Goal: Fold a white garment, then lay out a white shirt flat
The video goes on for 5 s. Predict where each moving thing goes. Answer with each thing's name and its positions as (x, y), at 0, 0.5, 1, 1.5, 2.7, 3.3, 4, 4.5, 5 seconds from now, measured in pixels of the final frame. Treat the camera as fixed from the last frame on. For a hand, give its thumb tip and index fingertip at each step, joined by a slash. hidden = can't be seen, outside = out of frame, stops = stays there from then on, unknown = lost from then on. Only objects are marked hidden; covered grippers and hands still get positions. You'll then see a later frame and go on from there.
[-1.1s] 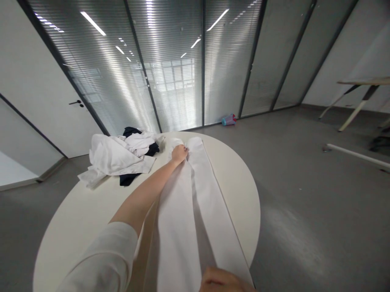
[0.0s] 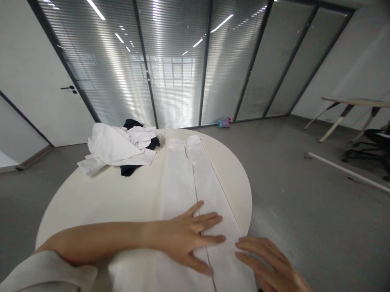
white garment: (195, 203) (195, 205) (186, 177) (183, 176) (182, 168) (182, 165) (181, 177) (185, 193) (188, 195)
left hand: (211, 263)/(226, 230) outside/(210, 261) (175, 220)/(190, 197) (154, 242)/(174, 207) (161, 183)/(158, 190) (159, 178)/(160, 170) (180, 197)/(182, 179) (186, 169)/(184, 158) (174, 152)/(176, 143)
right hand: (261, 266)/(236, 252) (249, 269)/(225, 250) (218, 210)/(200, 197) (217, 211)/(204, 204) (211, 182)/(208, 179) (211, 178)/(208, 174) (181, 200)/(183, 182) (186, 155)/(185, 151) (190, 148)/(188, 138)

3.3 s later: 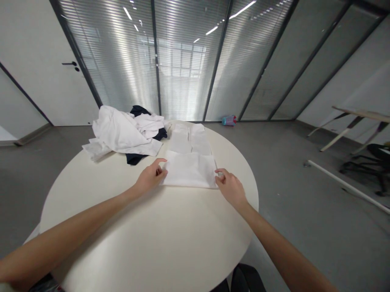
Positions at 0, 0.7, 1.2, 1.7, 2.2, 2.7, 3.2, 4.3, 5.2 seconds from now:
white garment: (190, 161) (188, 172) (190, 189) (191, 190) (193, 185) (194, 195) (194, 196) (192, 194) (190, 194)
left hand: (166, 171)/(167, 162) (186, 192)/(189, 175) (194, 165)/(192, 153) (181, 145)/(183, 137) (185, 137)/(184, 133) (184, 168)/(184, 163) (191, 158)/(190, 157) (159, 223)/(164, 194) (188, 212)/(193, 191)
right hand: (218, 176)/(215, 172) (189, 196)/(190, 177) (195, 150)/(194, 146) (198, 143)/(196, 133) (206, 138)/(203, 135) (205, 170)/(202, 166) (199, 156)/(196, 157) (227, 205)/(225, 189) (200, 204)/(195, 189)

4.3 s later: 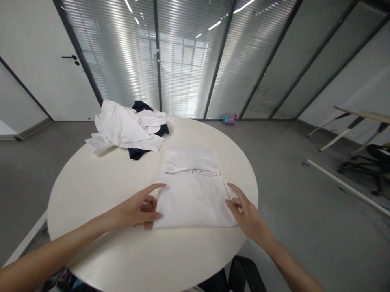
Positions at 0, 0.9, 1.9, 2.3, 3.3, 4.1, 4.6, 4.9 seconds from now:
white garment: (193, 188) (191, 187) (194, 189) (194, 193) (196, 194) (197, 190) (196, 192) (194, 198)
left hand: (162, 214)/(166, 187) (189, 204)/(195, 185) (188, 162)/(184, 166) (191, 161)/(188, 149) (167, 205)/(178, 203) (159, 200)/(178, 188) (165, 201)/(178, 194) (175, 219)/(182, 193)
right hand: (227, 199)/(226, 184) (201, 197)/(197, 183) (200, 164)/(200, 167) (192, 158)/(195, 150) (229, 204)/(216, 196) (222, 176)/(210, 170) (224, 177)/(210, 172) (203, 201)/(196, 182)

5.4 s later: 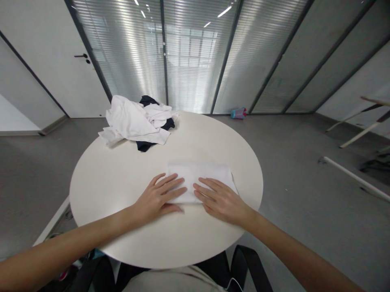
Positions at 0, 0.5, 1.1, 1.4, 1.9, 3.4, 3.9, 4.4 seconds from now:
white garment: (199, 182) (197, 181) (199, 180) (200, 182) (207, 159) (223, 130) stops
white shirt: (155, 115) (155, 115) (155, 115) (155, 115) (155, 115) (155, 115) (155, 115) (163, 126)
left hand: (178, 204)/(186, 187) (180, 161)/(177, 157) (195, 177)/(196, 160) (191, 190)/(193, 165) (166, 166)/(169, 163) (150, 144)/(155, 139) (158, 113)/(157, 114) (175, 144)/(178, 142)
right hand: (204, 203)/(193, 195) (191, 182)/(187, 164) (191, 185)/(194, 163) (204, 183)/(209, 162) (205, 172)/(205, 157) (192, 148)/(192, 145) (194, 149)/(191, 147) (190, 148)/(193, 131)

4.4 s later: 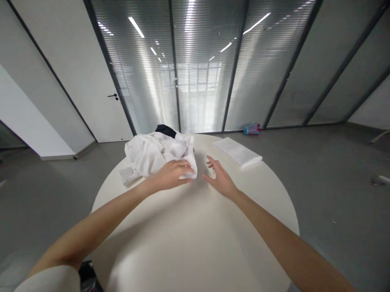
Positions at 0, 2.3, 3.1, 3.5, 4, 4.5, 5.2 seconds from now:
white shirt: (177, 154) (225, 185) (213, 200) (209, 207) (184, 219) (172, 221) (171, 233)
left hand: (189, 172)/(191, 170) (158, 171)/(157, 160) (185, 178)/(186, 168) (183, 190)/(183, 182) (159, 192)/(161, 188) (154, 196)/(155, 182) (170, 205)/(167, 190)
right hand: (204, 174)/(206, 157) (232, 159)/(232, 159) (225, 181)/(224, 179) (221, 198)/(222, 180) (237, 198)/(233, 196) (227, 183)/(225, 187) (193, 201)/(185, 192)

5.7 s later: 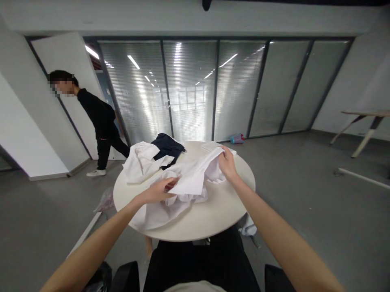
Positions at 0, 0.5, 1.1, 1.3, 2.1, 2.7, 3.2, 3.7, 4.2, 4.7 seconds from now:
white shirt: (186, 187) (180, 190) stops
left hand: (175, 195)/(181, 181) (178, 167)/(176, 173) (184, 177)/(179, 185) (186, 177)/(180, 181) (177, 170)/(177, 169) (178, 170)/(176, 173) (183, 172)/(179, 177) (181, 171)/(181, 170) (182, 172)/(184, 173) (185, 172)/(188, 173)
right hand: (219, 151)/(214, 150) (202, 170)/(193, 166) (193, 167)/(197, 175) (192, 167)/(192, 175) (184, 176)/(186, 172) (182, 175)/(187, 174) (184, 175)/(185, 175) (186, 170)/(184, 175) (184, 171)/(183, 174) (186, 171)/(186, 174)

